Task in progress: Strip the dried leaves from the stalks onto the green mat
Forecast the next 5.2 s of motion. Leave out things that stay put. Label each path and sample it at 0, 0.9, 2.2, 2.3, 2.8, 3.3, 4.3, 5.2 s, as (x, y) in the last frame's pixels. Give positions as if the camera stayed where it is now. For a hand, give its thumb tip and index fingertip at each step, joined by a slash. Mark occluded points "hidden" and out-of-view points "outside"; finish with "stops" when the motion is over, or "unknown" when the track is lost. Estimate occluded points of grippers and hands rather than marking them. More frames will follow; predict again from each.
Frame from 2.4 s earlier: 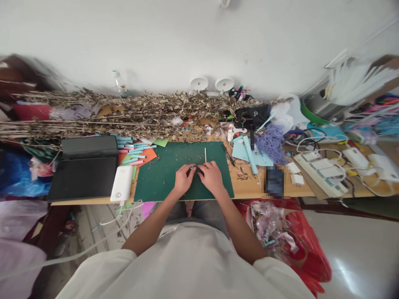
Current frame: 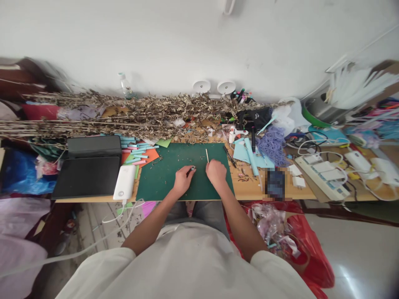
short wooden stick: (208, 159) (202, 159) (197, 161) (197, 160) (198, 160) (200, 161) (198, 161) (195, 162)
right hand: (209, 164)/(210, 166) (198, 164)/(197, 163) (195, 166)/(192, 165) (195, 166)/(192, 165) (196, 165)/(193, 165) (198, 165)/(195, 165) (195, 167)/(192, 166) (195, 167)/(192, 166)

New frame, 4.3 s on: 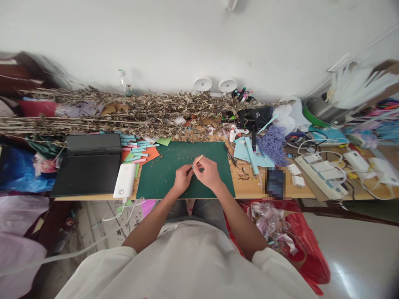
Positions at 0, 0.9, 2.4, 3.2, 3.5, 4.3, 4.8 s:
short wooden stick: (199, 159) (197, 160) (199, 158) (200, 157) (199, 158) (202, 158) (212, 160)
light blue paper tube: (191, 169) (190, 169) (191, 170) (191, 169) (190, 169) (191, 169) (174, 162)
left hand: (194, 169)/(197, 167) (193, 169)/(197, 168) (193, 169)/(197, 167) (194, 169)/(197, 168) (193, 169)/(197, 168) (195, 169)/(197, 168) (175, 164)/(174, 161)
right hand: (196, 165)/(193, 165) (195, 165)/(193, 165) (196, 164)/(193, 163) (196, 164)/(194, 163) (195, 164)/(192, 163) (200, 161)/(198, 160) (210, 160)/(212, 160)

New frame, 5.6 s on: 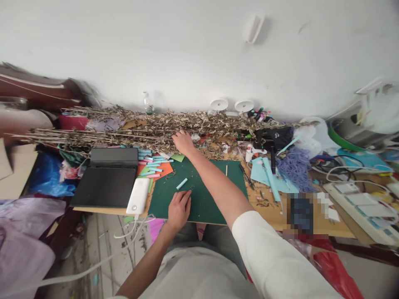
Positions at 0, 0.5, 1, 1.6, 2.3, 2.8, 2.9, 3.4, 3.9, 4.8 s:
long dried stalk: hidden (124, 129) (128, 114) (171, 139) (183, 147) (181, 136) (179, 137) (168, 134) (219, 97) (198, 170)
long dried stalk: hidden hidden hidden (181, 155) (175, 157) (176, 157) (176, 157) (177, 156) (158, 141) hidden
left hand: (189, 199)/(192, 191) (190, 200)/(195, 192) (190, 199)/(194, 192) (190, 196)/(192, 190) (176, 153)/(177, 154) (175, 151)/(177, 152) (177, 152)/(179, 153) (180, 153)/(182, 153) (163, 135)/(165, 136) (192, 163)/(192, 158)
right hand: (175, 139)/(174, 139) (174, 131)/(171, 133) (196, 114)/(190, 112) (288, 176)/(280, 171) (305, 196)/(297, 189) (309, 181)/(300, 173) (305, 176)/(295, 169) (262, 166)/(253, 160) outside (296, 261)/(290, 256)

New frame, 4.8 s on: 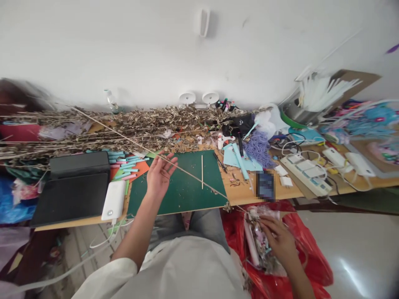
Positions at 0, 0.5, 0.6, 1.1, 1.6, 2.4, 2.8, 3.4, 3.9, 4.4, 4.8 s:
long dried stalk: (171, 164) (185, 172) (188, 173) (188, 176) (192, 178) (193, 171) (190, 167) (189, 165) (162, 157) (162, 148) (153, 152)
left hand: (163, 158)/(164, 153) (193, 174)/(195, 170) (200, 178)/(202, 174) (192, 181)/(184, 169) (192, 179)/(194, 179) (198, 183)/(198, 176) (199, 183)/(201, 183) (193, 177)/(196, 174) (172, 162)/(173, 165) (188, 179)/(189, 176) (179, 177)/(180, 178)
right hand: (262, 225)/(258, 224) (261, 232)/(256, 222) (250, 222)/(244, 210) (226, 216)/(220, 216) (222, 214)/(216, 212) (210, 198)/(206, 196) (208, 196)/(203, 195) (207, 194)/(202, 194) (213, 202)/(214, 191) (197, 192)/(196, 186) (190, 184)/(188, 185)

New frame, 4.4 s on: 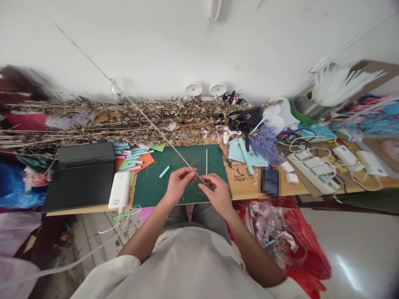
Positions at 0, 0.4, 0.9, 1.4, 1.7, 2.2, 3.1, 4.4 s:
long dried stalk: (167, 140) (158, 143) (145, 130) (152, 129) (145, 134) (128, 148) (120, 150) (112, 161)
left hand: (193, 171)/(193, 169) (184, 169)/(184, 170) (175, 163)/(175, 165) (176, 164)/(175, 165) (177, 170)/(174, 164) (169, 168)/(163, 167) (155, 164)/(151, 163) (148, 165)/(144, 166)
right hand: (202, 184)/(201, 179) (195, 176)/(192, 177) (193, 165)/(189, 162) (186, 182)/(183, 180) (188, 178)/(186, 180) (193, 168)/(191, 169) (195, 179)/(193, 179) (193, 162)/(188, 157)

